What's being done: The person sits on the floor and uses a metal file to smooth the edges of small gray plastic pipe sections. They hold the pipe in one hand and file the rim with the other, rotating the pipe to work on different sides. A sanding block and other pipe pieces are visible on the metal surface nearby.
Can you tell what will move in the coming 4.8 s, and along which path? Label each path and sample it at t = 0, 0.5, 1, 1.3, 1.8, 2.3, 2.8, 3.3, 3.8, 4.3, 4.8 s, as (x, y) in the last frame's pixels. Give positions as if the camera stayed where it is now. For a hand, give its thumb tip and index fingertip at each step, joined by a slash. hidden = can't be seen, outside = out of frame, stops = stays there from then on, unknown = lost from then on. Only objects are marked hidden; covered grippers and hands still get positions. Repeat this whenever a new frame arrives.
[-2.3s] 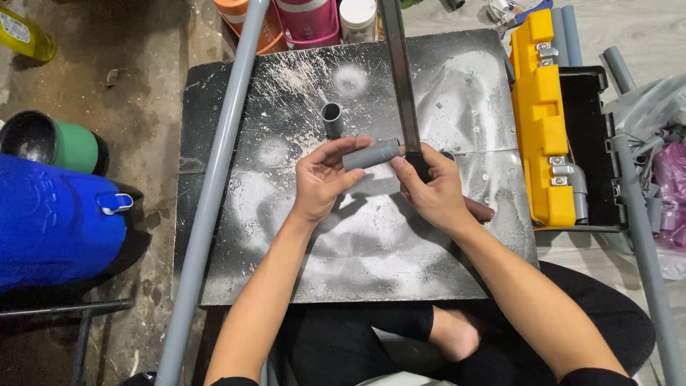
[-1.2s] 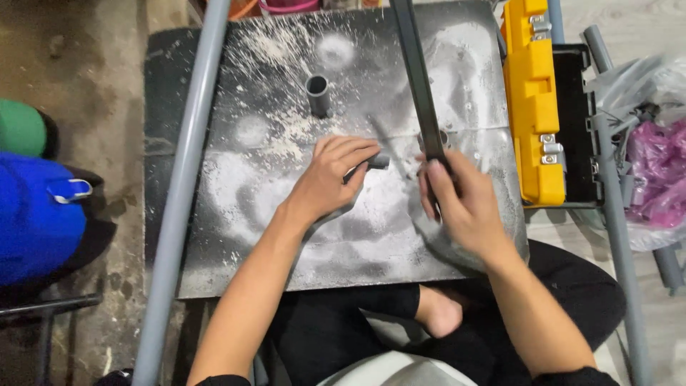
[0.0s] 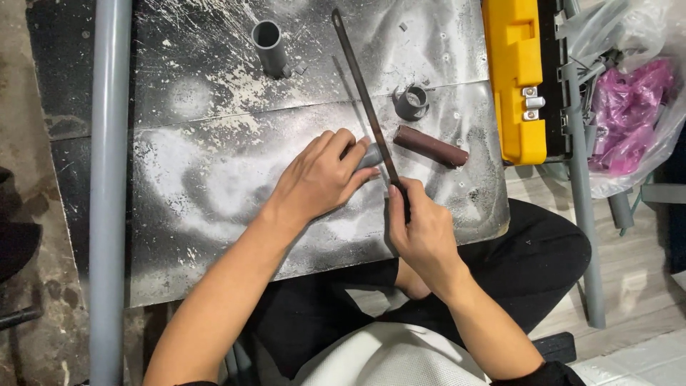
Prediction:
short gray plastic pipe: (361, 160) (367, 156) (366, 154) (371, 153) (369, 153) (370, 153) (370, 155) (372, 156) (372, 157) (375, 164) (374, 166)
long flat metal file blade: (371, 113) (362, 108) (358, 109) (358, 105) (365, 121) (355, 105) (371, 135) (360, 113) (372, 137) (366, 120) (363, 126)
left hand: (375, 169)/(364, 142) (378, 166)/(358, 138) (374, 162)/(348, 144) (370, 159)/(349, 148) (369, 161)/(350, 150) (370, 164)/(350, 153) (370, 165)/(349, 155) (372, 166)/(351, 156) stops
right hand: (392, 188)/(391, 186) (384, 177)/(385, 176) (384, 176)/(384, 179) (387, 175)/(385, 179) (392, 185)/(391, 189) (385, 175)/(386, 179) (396, 197)/(395, 196) (386, 181)/(390, 186) (397, 201)/(397, 195) (391, 190)/(392, 191) (390, 196)/(393, 191)

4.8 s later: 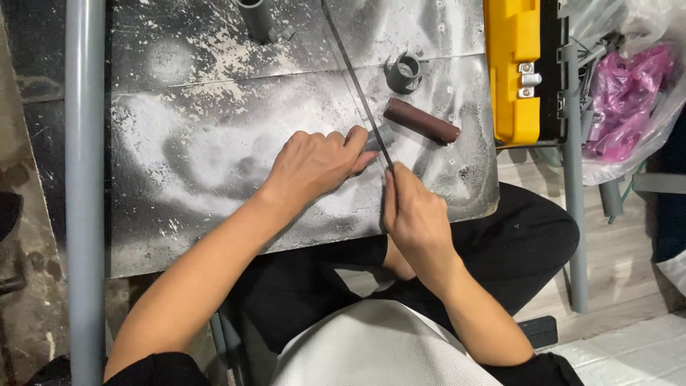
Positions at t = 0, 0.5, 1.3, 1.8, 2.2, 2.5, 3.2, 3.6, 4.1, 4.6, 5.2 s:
short gray plastic pipe: (369, 142) (369, 143) (380, 153) (374, 147) (375, 146) (377, 153) (377, 152) (374, 148) stops
long flat metal file blade: (360, 96) (374, 127) (378, 110) (371, 107) (399, 106) (406, 114) (383, 106) (376, 101) (370, 92) (375, 90) (369, 92)
left hand: (369, 152)/(347, 136) (370, 155)/(348, 138) (378, 166)/(357, 149) (375, 159)/(351, 142) (377, 158)/(354, 141) (378, 165)/(360, 143) (379, 161)/(359, 142) (380, 157)/(359, 138) (375, 154)/(357, 132) stops
right hand: (385, 173)/(389, 168) (395, 194)/(399, 187) (395, 184)/(397, 178) (392, 177)/(395, 174) (408, 174)/(408, 168) (422, 188)/(422, 186) (399, 181)/(397, 176) (393, 177)/(391, 170) (394, 171)/(391, 166) (399, 171)/(394, 168) (392, 170)/(391, 166)

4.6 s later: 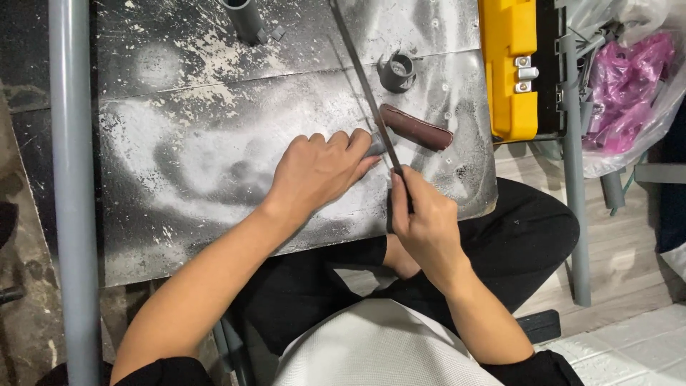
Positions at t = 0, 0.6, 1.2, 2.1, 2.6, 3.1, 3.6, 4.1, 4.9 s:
long flat metal file blade: (368, 93) (362, 95) (359, 97) (361, 103) (365, 106) (359, 87) (373, 118) (361, 91) (433, 138)
right hand: (395, 174)/(390, 171) (388, 174)/(387, 169) (388, 173)/(388, 169) (389, 174)/(386, 169) (391, 176)/(389, 173) (384, 164)/(387, 168) (396, 188)/(396, 185) (387, 164)/(386, 168) (443, 227)/(435, 214)

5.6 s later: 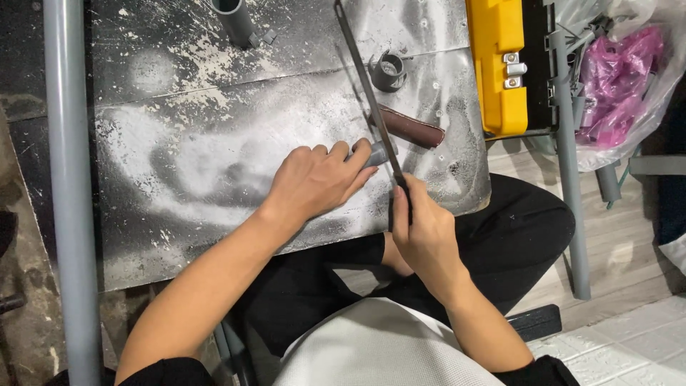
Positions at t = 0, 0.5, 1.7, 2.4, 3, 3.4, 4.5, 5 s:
short gray plastic pipe: (371, 157) (369, 156) (354, 151) (340, 144) (318, 135) (309, 126) (302, 128) (300, 128)
long flat metal file blade: (372, 105) (365, 111) (412, 98) (414, 72) (336, 102) (359, 192) (359, 204) (360, 201)
left hand: (370, 165)/(357, 145) (367, 163)/(356, 142) (376, 161)/(354, 141) (320, 109)/(356, 148) (286, 109)/(330, 113) (275, 104)/(330, 104) (274, 110)/(318, 98) (274, 111)/(318, 102)
right hand: (398, 188)/(393, 178) (392, 188)/(390, 175) (423, 200)/(410, 186) (415, 197)/(397, 180) (360, 224)/(371, 204) (378, 266)/(381, 248) (379, 274)/(385, 261) (381, 272)/(388, 260)

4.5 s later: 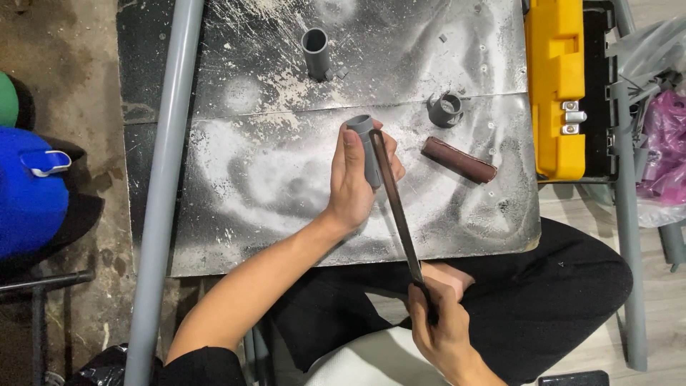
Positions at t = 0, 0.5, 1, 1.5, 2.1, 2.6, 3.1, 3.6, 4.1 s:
short gray plastic pipe: (366, 151) (364, 151) (366, 154) (398, 147) (395, 143) stops
long flat metal file blade: (402, 225) (403, 222) (414, 220) (445, 150) (392, 97) (386, 93) (391, 93) (387, 95) (385, 97)
left hand: (346, 134)/(381, 128) (346, 135)/(381, 130) (347, 137)/(387, 133) (402, 155)/(418, 130) (395, 149)/(405, 132) (385, 148)/(402, 132) (396, 155)/(400, 133) (396, 157)/(400, 137) (395, 158)/(405, 135)
right hand: (415, 294)/(422, 282) (417, 292)/(425, 281) (422, 295)/(429, 282) (446, 246)/(448, 230) (421, 178)/(415, 168) (410, 162)/(405, 156) (409, 165)/(402, 155) (405, 163)/(399, 157) (402, 166)/(395, 177)

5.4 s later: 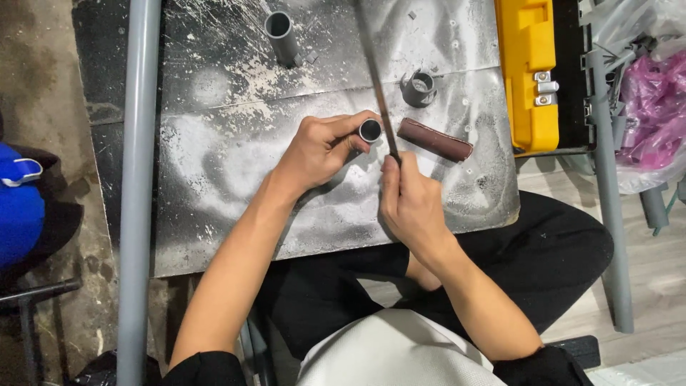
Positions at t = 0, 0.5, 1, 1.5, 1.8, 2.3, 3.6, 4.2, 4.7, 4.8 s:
long flat metal file blade: (376, 86) (358, 83) (368, 89) (369, 94) (366, 93) (371, 101) (373, 101) (366, 97) (365, 96) (375, 100)

